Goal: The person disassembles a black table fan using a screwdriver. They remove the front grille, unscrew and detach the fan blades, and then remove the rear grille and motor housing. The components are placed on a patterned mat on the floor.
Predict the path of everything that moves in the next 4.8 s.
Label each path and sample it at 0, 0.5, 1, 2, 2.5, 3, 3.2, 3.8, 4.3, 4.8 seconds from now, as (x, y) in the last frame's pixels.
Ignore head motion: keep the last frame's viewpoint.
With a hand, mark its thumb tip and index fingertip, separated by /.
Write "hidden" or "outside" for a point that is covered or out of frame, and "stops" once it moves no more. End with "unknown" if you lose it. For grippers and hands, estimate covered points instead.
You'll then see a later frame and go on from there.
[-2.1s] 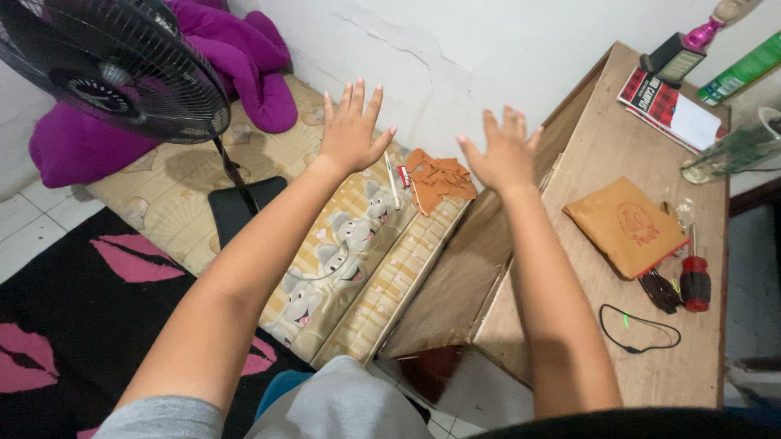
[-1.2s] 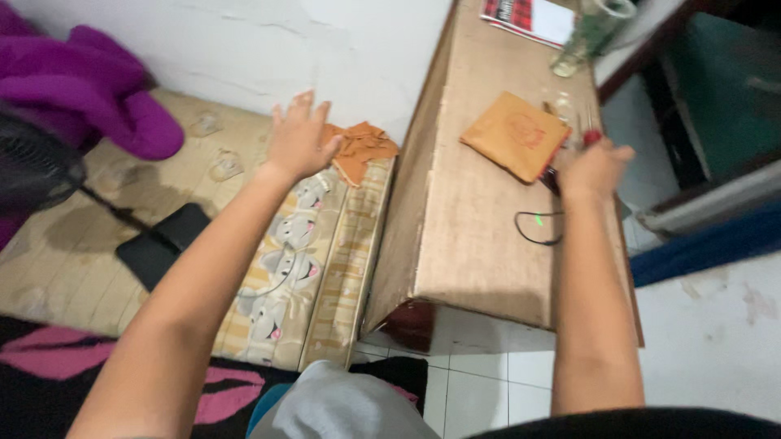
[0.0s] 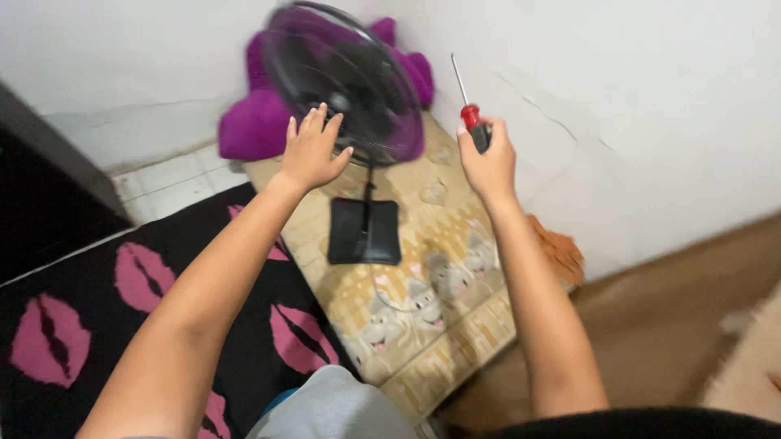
red and black screwdriver: (471, 117) (346, 91) outside outside outside outside outside outside outside outside
left hand: (349, 151)/(337, 112) (267, 117)/(258, 93) (267, 53)/(255, 18) outside outside outside outside outside outside outside
right hand: (463, 133)/(481, 123) (363, 123)/(363, 118) (350, 18)/(363, 15) outside outside/(345, 6) (389, 42)/(404, 46) (396, 42)/(411, 45) (401, 40)/(411, 41) (371, 18)/(388, 22) outside

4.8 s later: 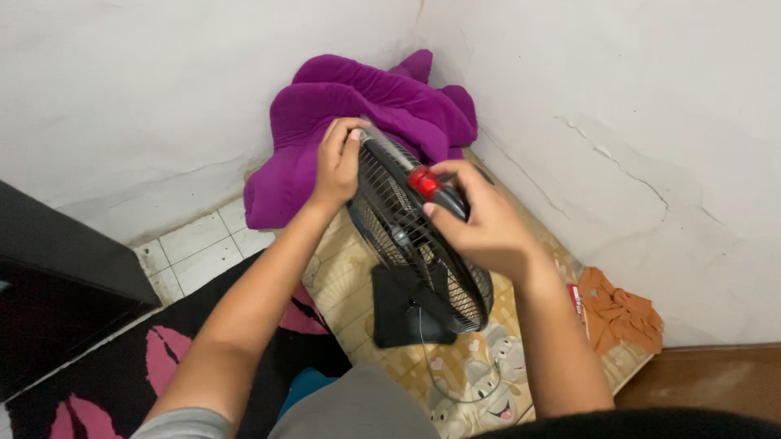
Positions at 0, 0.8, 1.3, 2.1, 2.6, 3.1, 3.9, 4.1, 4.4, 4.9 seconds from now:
red and black screwdriver: (423, 182) (417, 177) (417, 174) (415, 164) (409, 162) (403, 165) (404, 162) (403, 162) (397, 168) (403, 165)
left hand: (353, 133)/(366, 127) (356, 152)/(365, 137) (356, 154)/(364, 141) (355, 150)/(362, 135) (353, 149)/(359, 136) (353, 148)/(359, 135) (356, 144)/(352, 134) stops
right hand: (434, 210)/(433, 181) (422, 196)/(426, 166) (423, 182)/(432, 171) (418, 184)/(428, 159) (411, 180)/(419, 158) (408, 191)/(411, 163) (406, 180)/(429, 156) (410, 190)/(422, 165) (394, 191)/(414, 169) (405, 178)/(426, 166)

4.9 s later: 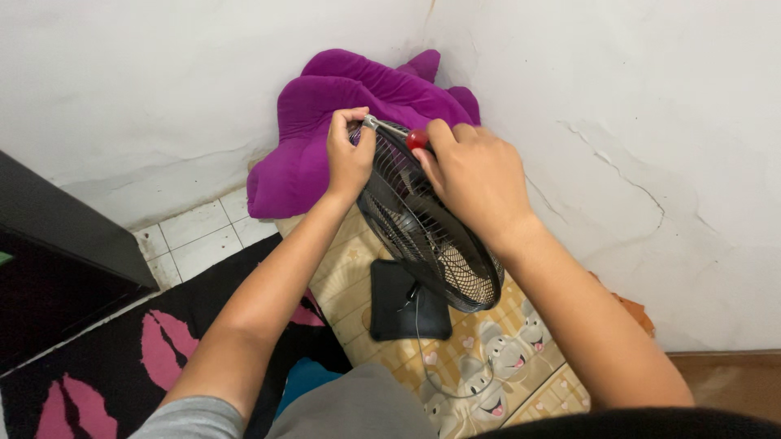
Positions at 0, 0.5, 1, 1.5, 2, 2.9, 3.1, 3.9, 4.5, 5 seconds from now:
red and black screwdriver: (416, 140) (407, 142) (406, 143) (416, 150) (427, 149) (419, 147) (408, 133) (428, 154) (428, 152) (405, 134)
left hand: (368, 123)/(362, 115) (374, 123)/(366, 115) (374, 122)/(367, 114) (377, 121)/(373, 114) (378, 123)/(373, 116) (377, 129)/(370, 119) (376, 130)/(370, 120) (376, 138)/(370, 126) (370, 134)/(366, 124) (366, 135)/(361, 126)
right hand: (417, 153)/(438, 142) (417, 163)/(426, 130) (428, 169)/(422, 148) (420, 162)/(443, 161) (434, 165)/(453, 155) (435, 164)/(440, 152) (442, 155)/(442, 145) (435, 170)/(448, 161) (432, 161)/(449, 156) (443, 160)/(439, 143)

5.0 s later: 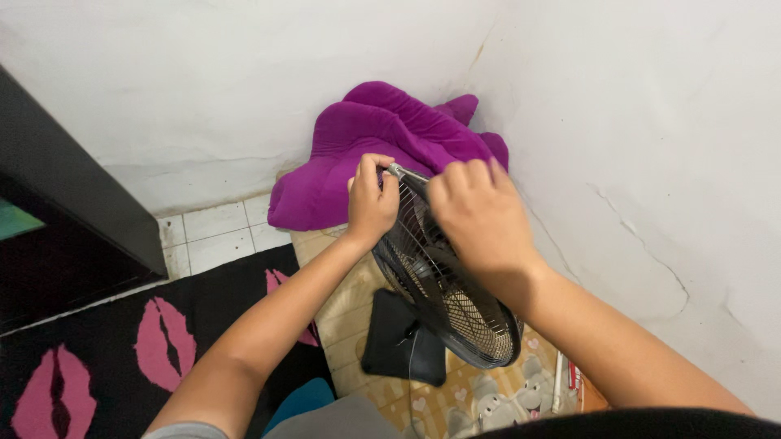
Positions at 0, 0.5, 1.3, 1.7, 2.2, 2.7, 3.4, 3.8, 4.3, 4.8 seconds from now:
red and black screwdriver: (423, 180) (423, 178) (407, 172) (421, 191) (449, 202) (459, 223) (456, 230) (458, 226) (453, 240) (462, 242)
black table fan: (437, 280) (426, 276) (420, 282) (424, 280) (441, 288) (452, 294) (451, 299) stops
left hand: (388, 171)/(386, 162) (393, 164)/(387, 158) (390, 170)/(388, 162) (382, 169)/(382, 158) (394, 184)/(393, 171) (393, 204)/(390, 191) (388, 203)/(383, 194) (388, 205)/(384, 196) (389, 208)/(385, 197) (395, 210)/(389, 199)
right hand: (457, 211)/(455, 194) (445, 196)/(446, 188) (441, 202)/(440, 190) (437, 210)/(442, 196) (449, 221)/(469, 216) (473, 236)/(480, 216) (467, 245)/(473, 232) (475, 223)/(483, 217) (475, 249)/(479, 241) (483, 252)/(484, 238)

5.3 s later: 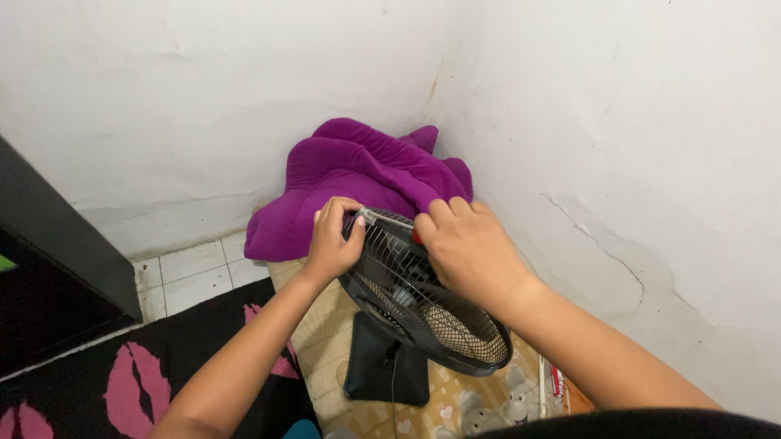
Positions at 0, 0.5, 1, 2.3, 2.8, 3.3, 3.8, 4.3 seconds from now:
red and black screwdriver: (416, 234) (410, 233) (418, 229) (430, 238) (434, 239) (424, 239) (420, 235) (429, 233)
right hand: (432, 242)/(436, 233) (424, 250)/(429, 232) (419, 239)/(437, 231) (440, 259)/(462, 227) (454, 261)/(471, 228) (456, 260)/(445, 218) (435, 256)/(430, 224) (438, 250)/(450, 222)

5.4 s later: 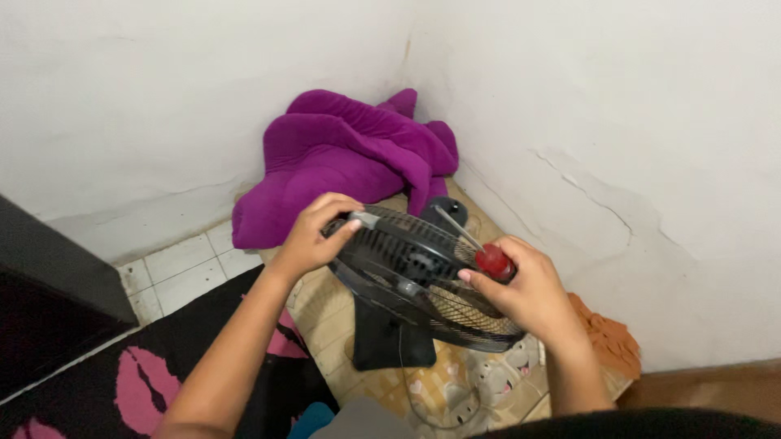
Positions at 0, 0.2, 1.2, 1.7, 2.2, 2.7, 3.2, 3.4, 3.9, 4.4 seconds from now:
red and black screwdriver: (491, 260) (499, 284) (470, 280) (425, 234) (408, 230) (415, 224) (405, 229) (441, 251) (453, 326) (446, 332)
black table fan: (417, 278) (407, 272) (383, 250) (373, 227) (340, 213) (333, 213) (333, 214) (331, 214) (368, 231) (370, 235)
left hand: (356, 223)/(358, 211) (341, 204)/(335, 203) (308, 249)/(344, 253) (313, 232)/(333, 235) (320, 200)/(325, 147) (343, 202)/(337, 152) (343, 205)/(336, 153) (345, 203)/(337, 152) (345, 205)/(332, 153) (350, 205)/(328, 158)
right hand: (461, 276)/(485, 267) (469, 296)/(489, 289) (442, 293)/(456, 286) (391, 239)/(424, 223) (371, 236)/(407, 224) (379, 230)/(410, 226) (364, 236)/(408, 225) (420, 234)/(440, 238) (424, 307)/(449, 313) (420, 315)/(439, 323)

